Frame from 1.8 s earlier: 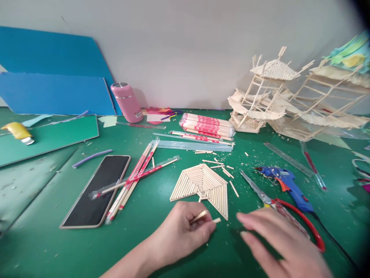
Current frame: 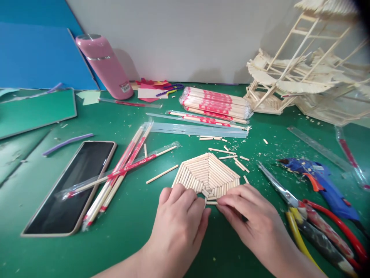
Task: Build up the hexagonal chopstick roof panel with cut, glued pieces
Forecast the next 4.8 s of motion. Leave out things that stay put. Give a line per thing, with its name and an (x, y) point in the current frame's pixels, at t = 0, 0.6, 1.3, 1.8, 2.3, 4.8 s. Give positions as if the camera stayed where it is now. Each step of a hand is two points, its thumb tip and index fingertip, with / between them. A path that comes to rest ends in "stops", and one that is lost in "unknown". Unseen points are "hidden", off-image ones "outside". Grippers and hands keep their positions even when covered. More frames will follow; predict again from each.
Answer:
short chopstick piece: (212, 203) (215, 200) (214, 200) (211, 201) (211, 200) (203, 198)
left hand: (205, 206)/(204, 215) (209, 205)/(205, 219) (209, 201)/(206, 218) (204, 204)/(206, 211) (205, 202)/(205, 212) (207, 196)/(215, 202)
right hand: (224, 207)/(218, 206) (227, 205)/(222, 195) (225, 204)/(220, 199) (224, 202)/(216, 201) (224, 203)/(216, 202) (307, 243)/(299, 209)

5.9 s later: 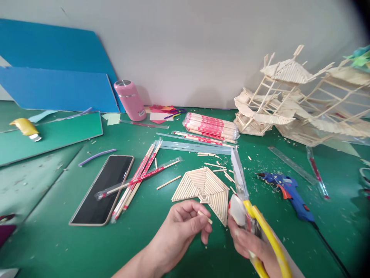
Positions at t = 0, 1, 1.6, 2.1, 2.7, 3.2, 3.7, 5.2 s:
red and yellow handled scissors: (250, 210) (218, 199) (215, 206) (207, 198) (204, 194) (211, 203) (201, 208) (206, 203)
short chopstick piece: (205, 218) (217, 208) (206, 194) (201, 184) (204, 180) (218, 204) (199, 193) hidden
left hand: (210, 218)/(209, 218) (218, 209)/(223, 212) (208, 195)/(214, 207) (205, 188)/(209, 193) (206, 186)/(213, 187) (221, 206)/(230, 210) (201, 183)/(205, 187) (209, 182)/(212, 188)
right hand: (233, 225)/(228, 220) (222, 223)/(228, 196) (238, 204)/(228, 199) (233, 217)/(225, 213) (241, 221)/(237, 203) (225, 221)/(223, 195) (245, 225)/(252, 187) (223, 210)/(216, 196)

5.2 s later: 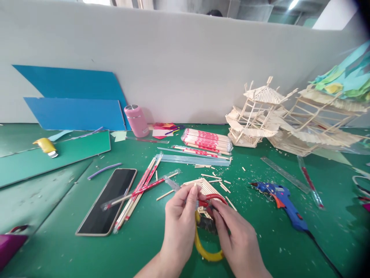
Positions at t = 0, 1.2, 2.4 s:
red and yellow handled scissors: (201, 210) (213, 208) (213, 211)
short chopstick piece: hidden (219, 211) (210, 203)
left hand: (201, 189)/(205, 195) (221, 213)/(229, 217) (212, 205)/(217, 210)
right hand: (217, 217)/(210, 203) (217, 226)/(217, 204) (220, 223)/(221, 204)

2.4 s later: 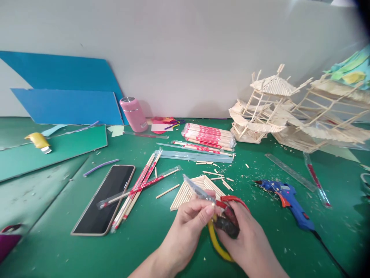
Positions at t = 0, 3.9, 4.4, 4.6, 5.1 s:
red and yellow handled scissors: (215, 210) hidden hidden (249, 270) (246, 266)
short chopstick piece: (213, 205) hidden (218, 233) (218, 233) (215, 232)
left hand: (215, 207)/(221, 212) (211, 224)/(212, 239) (221, 238)/(224, 259) (220, 236)/(225, 258) (216, 235)/(223, 249)

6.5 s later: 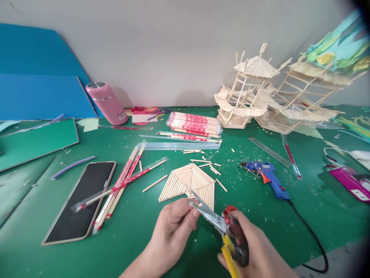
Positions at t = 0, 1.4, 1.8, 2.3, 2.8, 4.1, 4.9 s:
red and yellow handled scissors: (225, 229) (218, 228) (221, 232) (227, 235) (222, 223) (213, 214) (202, 205)
short chopstick piece: (194, 203) (207, 220) (211, 225) (221, 226) (213, 209) hidden hidden
left hand: (198, 211)/(203, 222) (204, 225)/(217, 230) (210, 228)/(221, 233) (225, 230)/(232, 242) (212, 215)/(225, 213) (207, 192)/(211, 199) (202, 189)/(203, 195)
right hand: (226, 258)/(221, 224) (227, 219)/(223, 215) (227, 224)/(225, 219) (242, 230)/(217, 203) (228, 227)/(226, 198) (223, 209)/(232, 208) (210, 203)/(205, 197)

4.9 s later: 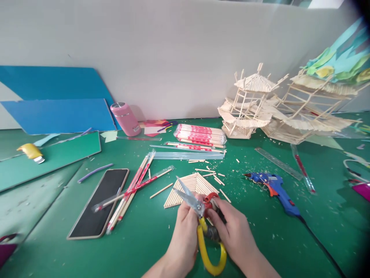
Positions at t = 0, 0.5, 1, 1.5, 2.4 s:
red and yellow handled scissors: (204, 213) (227, 209) hidden hidden (232, 240)
short chopstick piece: hidden hidden (192, 197) (192, 202) (196, 210)
left hand: (203, 196)/(205, 203) (195, 193)/(199, 203) (194, 197)/(199, 208) (192, 200)/(198, 213) (196, 215)/(200, 228)
right hand: (212, 212)/(208, 206) (239, 224)/(231, 205) unknown

